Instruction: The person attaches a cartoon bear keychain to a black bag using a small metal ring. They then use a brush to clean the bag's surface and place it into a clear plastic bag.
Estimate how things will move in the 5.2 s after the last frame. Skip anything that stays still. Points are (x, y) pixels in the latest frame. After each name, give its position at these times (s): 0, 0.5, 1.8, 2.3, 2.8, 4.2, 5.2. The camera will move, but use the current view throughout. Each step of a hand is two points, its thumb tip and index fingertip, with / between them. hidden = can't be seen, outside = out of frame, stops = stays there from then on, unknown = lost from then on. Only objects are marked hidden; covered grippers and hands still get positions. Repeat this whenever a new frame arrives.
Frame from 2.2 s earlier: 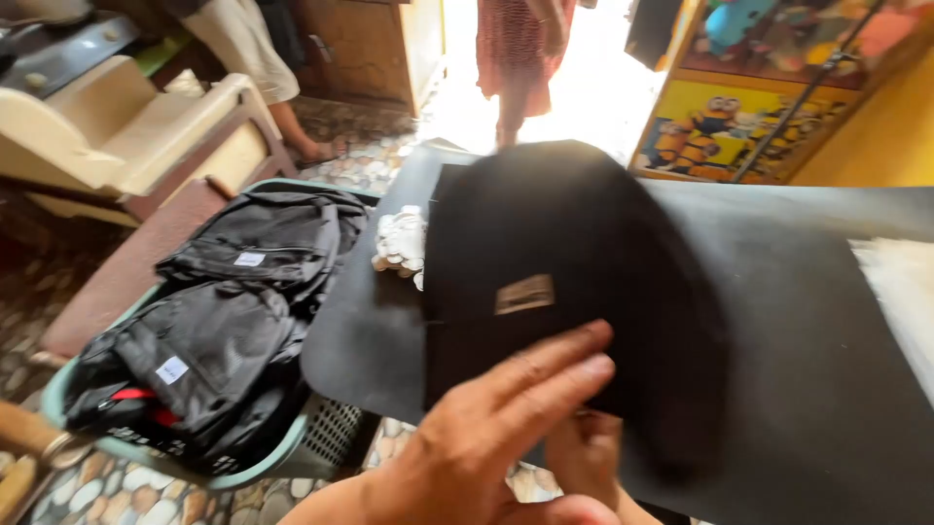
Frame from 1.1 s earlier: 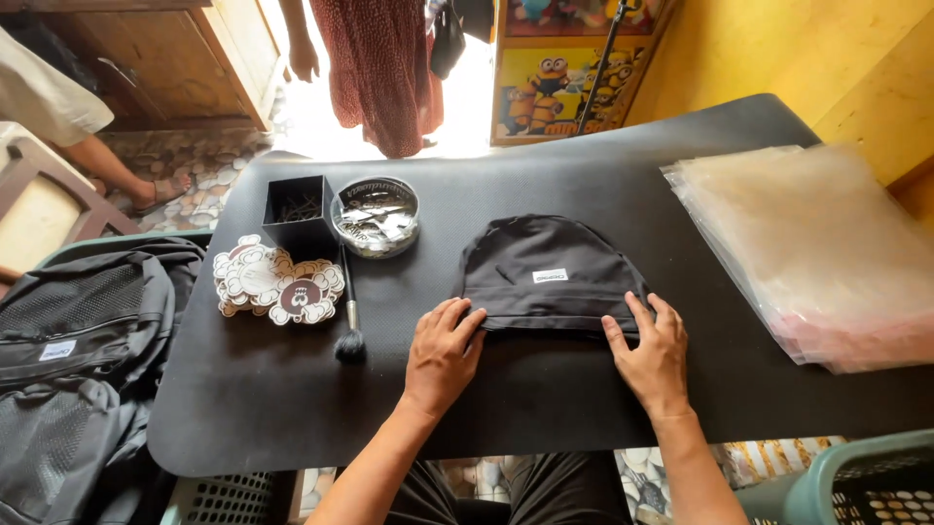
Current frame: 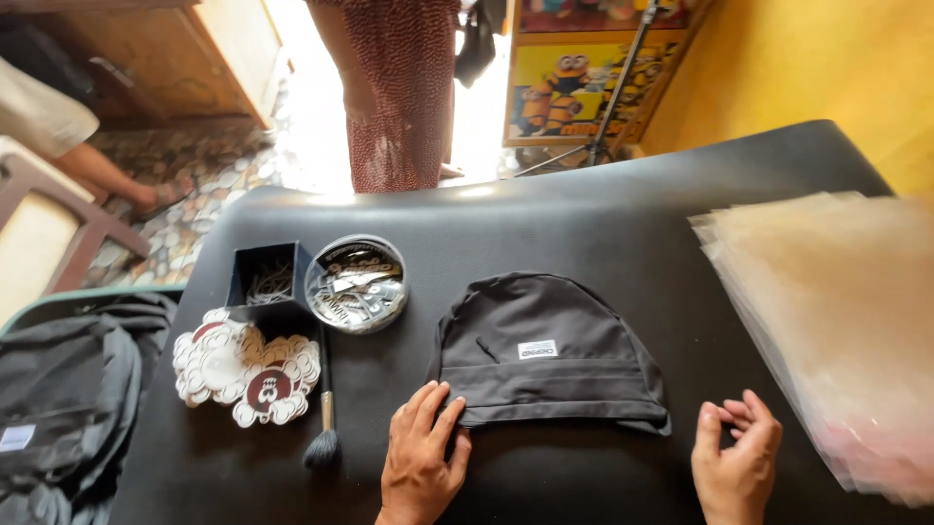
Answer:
black fabric bag with white label: (547, 353) (541, 369) (536, 348) (536, 347) (523, 337) (489, 361) (489, 361)
black-handled brush: (325, 397) (325, 397) (325, 397) (325, 397) (325, 397) (356, 402) (458, 390)
left hand: (464, 428)/(460, 400) (457, 442)/(455, 416) (397, 418)/(382, 395) (260, 292)/(260, 296) (259, 316)/(242, 299) (422, 489)/(419, 472) (386, 434)/(375, 409)
right hand: (709, 413)/(750, 393) (660, 412)/(680, 380) (609, 409)/(636, 378) (608, 409)/(634, 379) (595, 399)/(622, 367) (358, 430)/(337, 392) (470, 419)/(461, 384)

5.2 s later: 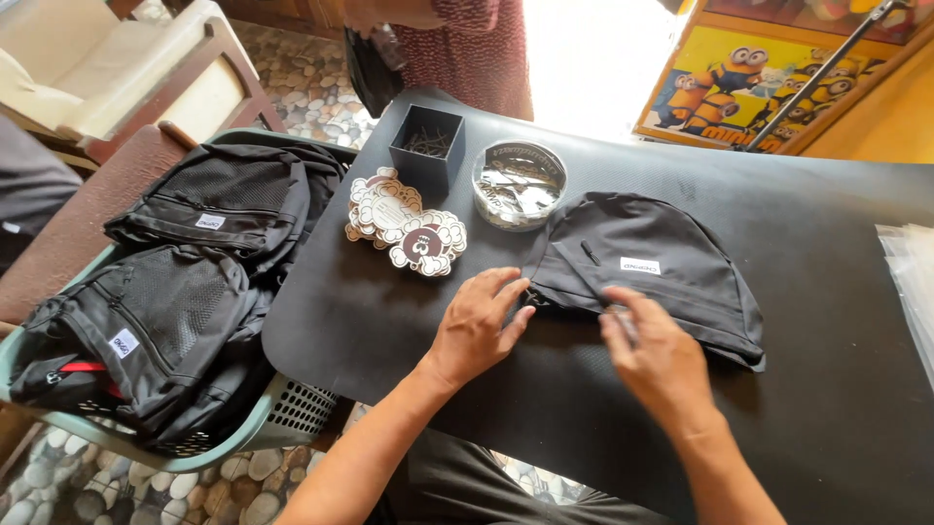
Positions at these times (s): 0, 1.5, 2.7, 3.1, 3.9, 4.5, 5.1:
black-handled brush: (601, 295) (478, 257) stops
small metal ball chain: hidden hidden (566, 212) (636, 236) (642, 249) (593, 265) (602, 267)
left hand: (530, 307)/(527, 281) (439, 132)/(434, 135) (572, 194)/(572, 196) (591, 257)/(594, 242) (540, 310)/(534, 286) (538, 306)/(541, 284) (541, 305)/(533, 303)
right hand: (608, 322)/(607, 290) (552, 268)/(558, 278) (602, 230)/(643, 176) (694, 224)/(681, 219) (649, 244)/(638, 238) (559, 298)/(560, 295) (569, 284)/(568, 283)

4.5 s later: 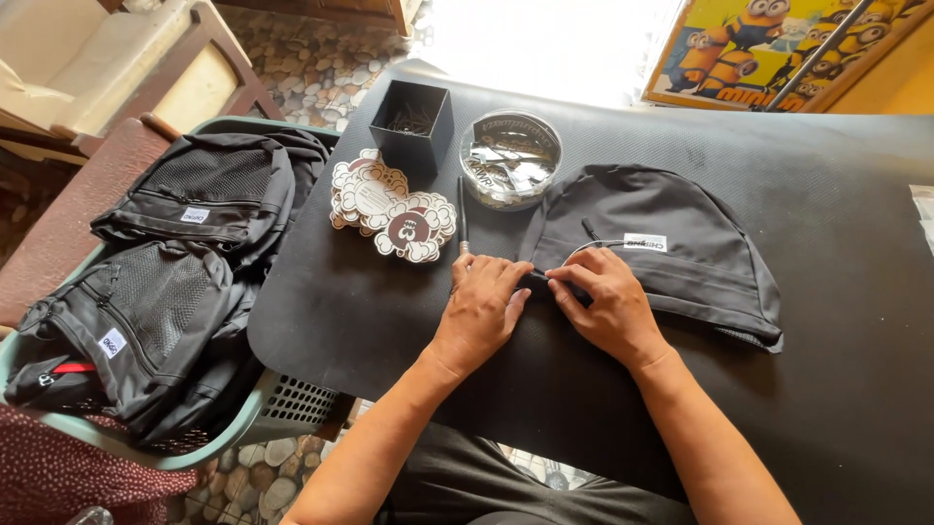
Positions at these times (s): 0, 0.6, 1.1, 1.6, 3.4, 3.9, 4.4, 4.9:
small metal ball chain: (587, 245) (597, 246) (590, 246) (589, 245) (621, 229) (625, 235) (627, 238) (621, 228)
left hand: (529, 291)/(531, 267) (531, 290)/(523, 288) (541, 280)/(528, 286) (539, 283)/(522, 292) unknown
right hand: (551, 282)/(552, 279) (561, 266)/(561, 265) (553, 280)/(550, 268) (550, 294)/(551, 277) (644, 246)/(637, 241) (654, 251)/(645, 246) (653, 253)/(645, 247) (613, 234)/(623, 209)

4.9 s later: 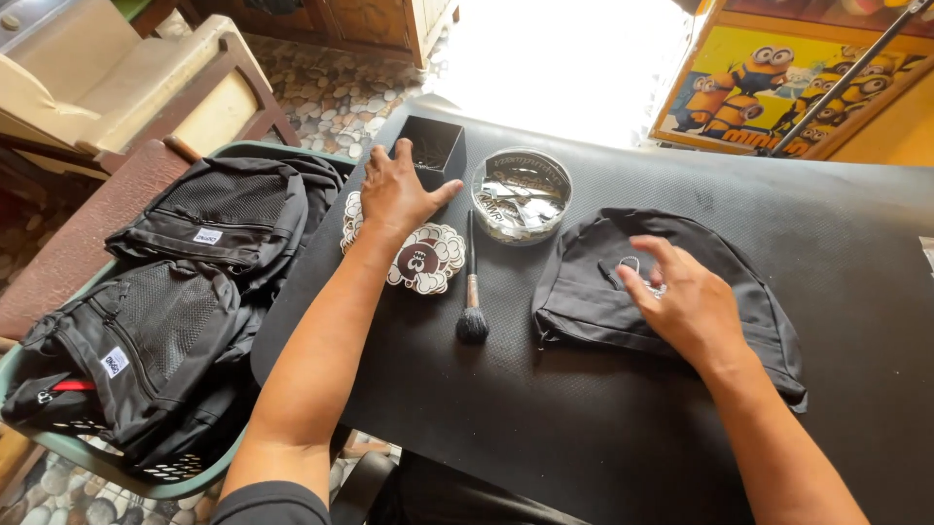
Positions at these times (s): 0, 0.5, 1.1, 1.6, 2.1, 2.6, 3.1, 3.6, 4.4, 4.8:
square black box: (432, 152) (404, 118) (393, 128) (402, 138) stops
round clear container of tags: (521, 197) (502, 180) (477, 161) stops
small metal ball chain: (630, 267) hidden hidden hidden (609, 210) (663, 235) (646, 255) (646, 254) (617, 282) (580, 276)
left hand: (457, 184)/(409, 147) (425, 147)/(386, 128) (415, 149)/(377, 133) (411, 125)/(360, 111) (599, 234)/(607, 214) (622, 239)/(622, 238) (632, 248)/(624, 256) (608, 262)/(601, 270) (550, 318)/(545, 300) (546, 325)/(547, 299)
right hand: (623, 273)/(633, 247) (539, 206)/(541, 192) (503, 191)/(512, 179) (509, 189)/(509, 172) (620, 218)/(610, 207) (709, 242)/(702, 232) (705, 247)/(726, 220) (698, 261)/(691, 254) (662, 269)/(668, 267) (599, 301)/(584, 298)

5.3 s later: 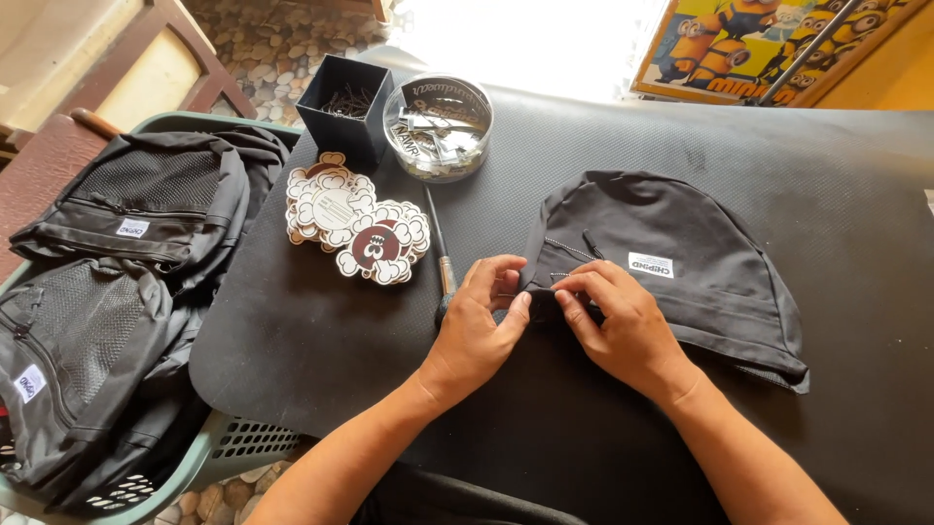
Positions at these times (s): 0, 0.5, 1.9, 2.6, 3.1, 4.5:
small metal ball chain: (560, 274) (564, 254) (574, 250) (578, 252) stops
left hand: (526, 297)/(523, 260) (535, 304)/(533, 302) (544, 306)/(542, 297) (538, 304)/(540, 295) (533, 303)/(536, 294) (530, 305)/(535, 295)
right hand: (559, 293)/(557, 292) (568, 282)/(570, 289) (573, 279)/(571, 274) (563, 292)/(564, 289) (566, 288)/(562, 290) (561, 297)/(552, 296)

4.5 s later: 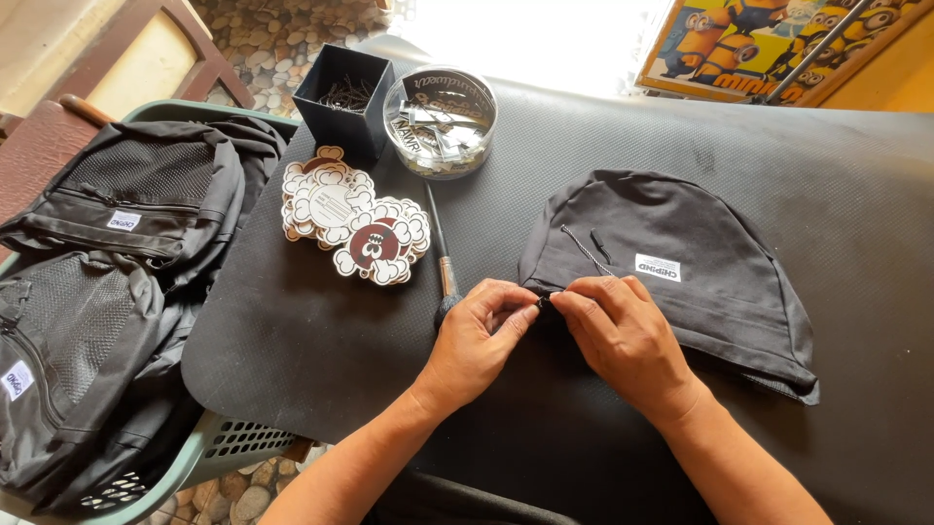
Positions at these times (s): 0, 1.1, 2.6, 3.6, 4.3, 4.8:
small metal ball chain: (588, 257) (587, 255) (584, 256) (580, 254) (577, 251) (562, 292)
left hand: (533, 309)/(538, 298) (539, 310)/(540, 297) (533, 307)/(528, 295) (529, 313)/(525, 306) (521, 299)/(518, 303) (537, 266)/(534, 269)
right hand: (565, 302)/(556, 301) (557, 299)/(559, 295) (549, 303)/(548, 298) (554, 301)/(542, 304) (562, 302)/(557, 296) (589, 279)/(591, 271)

